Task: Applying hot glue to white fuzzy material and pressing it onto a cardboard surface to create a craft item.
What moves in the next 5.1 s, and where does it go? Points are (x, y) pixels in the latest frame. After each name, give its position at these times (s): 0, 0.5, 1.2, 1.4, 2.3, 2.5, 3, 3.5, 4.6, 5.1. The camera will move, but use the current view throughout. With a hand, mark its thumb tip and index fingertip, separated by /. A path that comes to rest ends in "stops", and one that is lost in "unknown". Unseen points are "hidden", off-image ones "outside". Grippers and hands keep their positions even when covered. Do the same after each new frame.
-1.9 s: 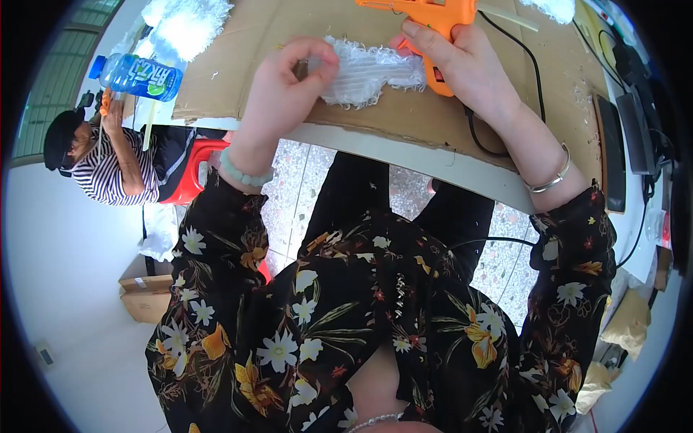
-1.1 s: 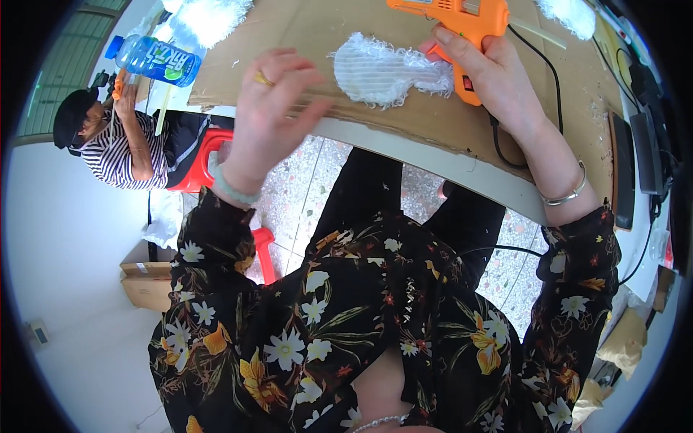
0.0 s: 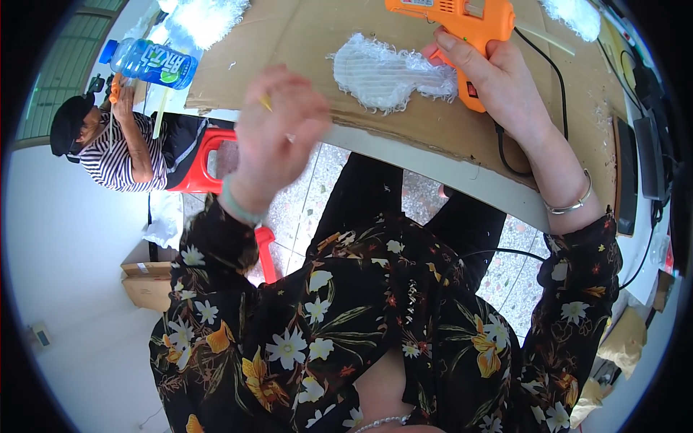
orange hot glue gun: (466, 24) (469, 24) (467, 22) (469, 23) (468, 23) (467, 23) (477, 28) (458, 62) (442, 60) (453, 54)
left hand: (322, 113)/(314, 102) (388, 171)/(374, 114) (386, 155)/(356, 94) (391, 149)/(366, 91) (383, 137)/(369, 66) (342, 89)/(320, 32) (334, 65)/(326, 23) (340, 79)/(338, 25) (342, 81)/(343, 25) (343, 81)/(346, 26)
right hand: (439, 45)/(433, 48) (442, 43)/(435, 42) (441, 42)/(433, 41) (442, 44)/(435, 43) (443, 43)/(433, 45) (442, 42)/(431, 44) (458, 46)/(444, 40) (451, 98)/(448, 79) (441, 97)/(443, 79) (449, 92)/(448, 71)

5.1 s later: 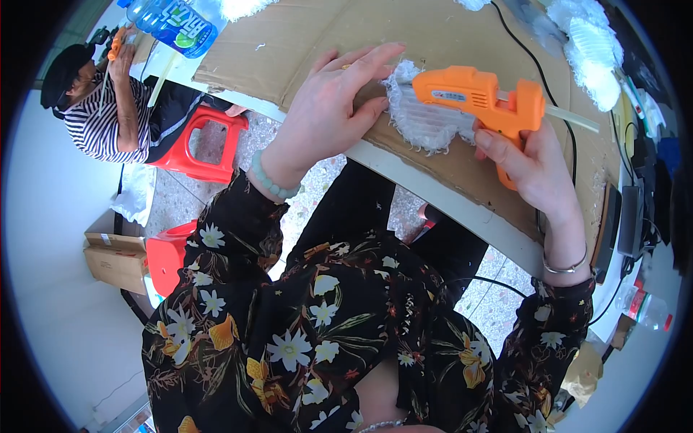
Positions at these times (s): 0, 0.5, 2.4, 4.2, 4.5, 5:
orange hot glue gun: (489, 105) (530, 87) (518, 85) (507, 119) (485, 117) (479, 117)
left hand: (376, 98)/(401, 48) (380, 101)/(398, 53) (396, 136)/(413, 80) (357, 108)/(360, 59) (357, 111)/(362, 60) (360, 112)/(368, 65)
right hand: (478, 139)/(479, 118) (515, 110)/(497, 96) (503, 91)/(482, 87) (500, 144)/(486, 126) (466, 146)/(463, 132) (459, 144)/(457, 136)

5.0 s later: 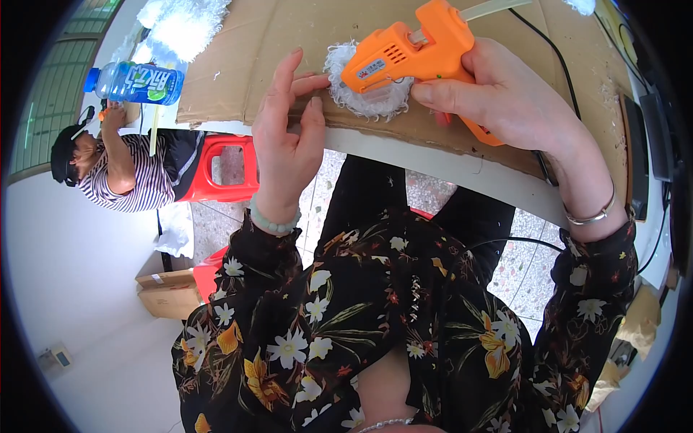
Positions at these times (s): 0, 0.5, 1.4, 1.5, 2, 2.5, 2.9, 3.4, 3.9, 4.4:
orange hot glue gun: (430, 58) (433, 56) (499, 22) (495, 22) (489, 17) (486, 15) (486, 17) (480, 10) stops
left hand: (315, 100)/(299, 54) (315, 100)/(301, 54) (326, 105)/(344, 59) (322, 97)/(344, 51) (305, 97)/(290, 64) (332, 120)/(300, 59) (325, 102)/(297, 34) (328, 64)/(321, 10) (352, 48)/outside (367, 53)/outside
right hand: (413, 95)/(420, 88) (418, 92)/(427, 84) outside/(454, 9) outside/(453, 12) outside/(449, 14) outside/(447, 13) outside/(450, 14) (473, 8)/(451, 10) (472, 9)/(449, 14) (471, 9)/(447, 17)

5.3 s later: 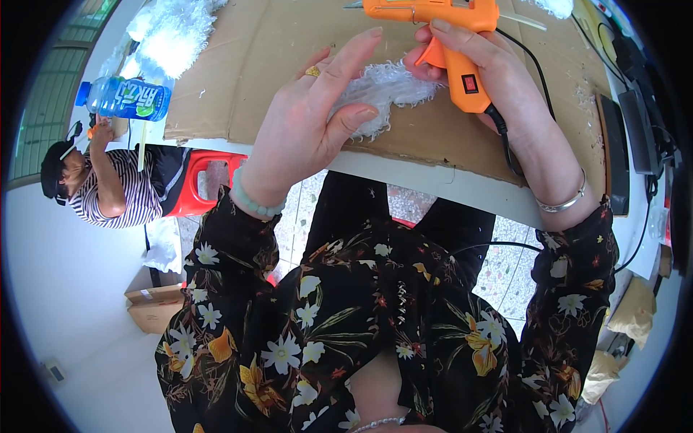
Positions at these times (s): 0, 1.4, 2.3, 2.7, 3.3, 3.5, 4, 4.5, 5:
orange hot glue gun: (450, 22) (451, 20) (445, 16) (465, 8) (484, 12) (474, 9) (438, 12) outside outside
white fuzzy fabric piece: (381, 91) (381, 91) (381, 91) (381, 91) (377, 91) (376, 95) (375, 107) (358, 54) (338, 14)
left hand: (381, 112)/(370, 37) (332, 60)/(332, 11) (383, 125)/(395, 50) (319, 52)/(313, 1) (358, 71)/(351, 67) (354, 75)/(345, 75) (361, 90)/(361, 81) (331, 48)/(337, 41) (314, 1)/outside
right hand: (439, 25)/(419, 36) (437, 26)/(418, 36) (434, 20)/(415, 30) outside/(428, 8) (470, 4)/(451, 8) (459, 1)/(441, 7) (427, 20)/(406, 30) outside outside

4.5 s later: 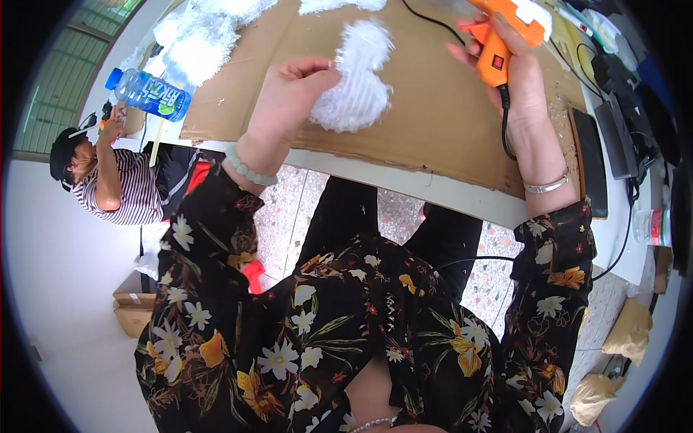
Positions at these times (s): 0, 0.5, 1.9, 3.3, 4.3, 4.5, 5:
orange hot glue gun: (505, 19) (485, 27) (485, 30) (481, 31) (477, 38) (474, 37) (497, 48)
white fuzzy fabric piece: (355, 80) (338, 44) (351, 11) (328, 13) hidden hidden hidden
left hand: (333, 75)/(338, 69) (322, 32)/(331, 27) (334, 0)/outside outside outside (162, 23)/(151, 11) outside
right hand: (488, 15)/(468, 16) (483, 27)/(462, 27) (481, 35)/(462, 37) (480, 34)/(460, 38) (476, 40)/(459, 46) stops

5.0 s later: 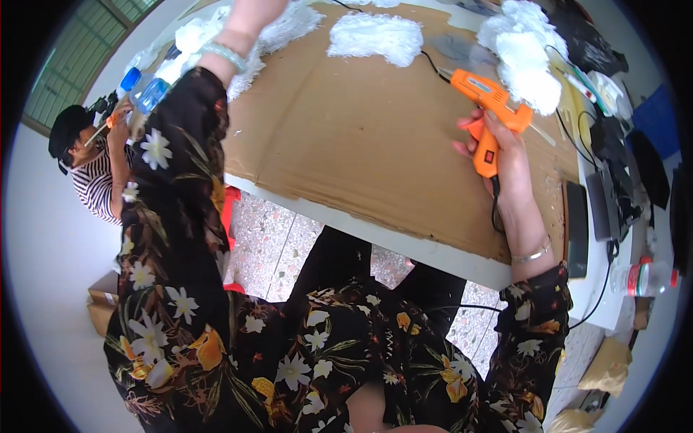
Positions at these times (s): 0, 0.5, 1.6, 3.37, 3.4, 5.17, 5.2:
orange hot glue gun: (494, 108) (473, 91) (488, 90) (449, 94) (451, 95) (452, 84) (457, 83)
white fuzzy fabric piece: (375, 36) (341, 28) (432, 98) (375, 170) stops
left hand: outside (313, 10)/(315, 6) (416, 50)/(427, 42) (371, 237)/(394, 234) (370, 231)/(393, 228) (334, 120)/(336, 95) (333, 123)/(335, 98)
right hand: (477, 102)/(458, 102) (464, 96)/(447, 97) (477, 75)/(466, 69) (431, 107)/(414, 108) (434, 105)/(417, 106) (440, 89)/(421, 91) (447, 88)/(425, 88)

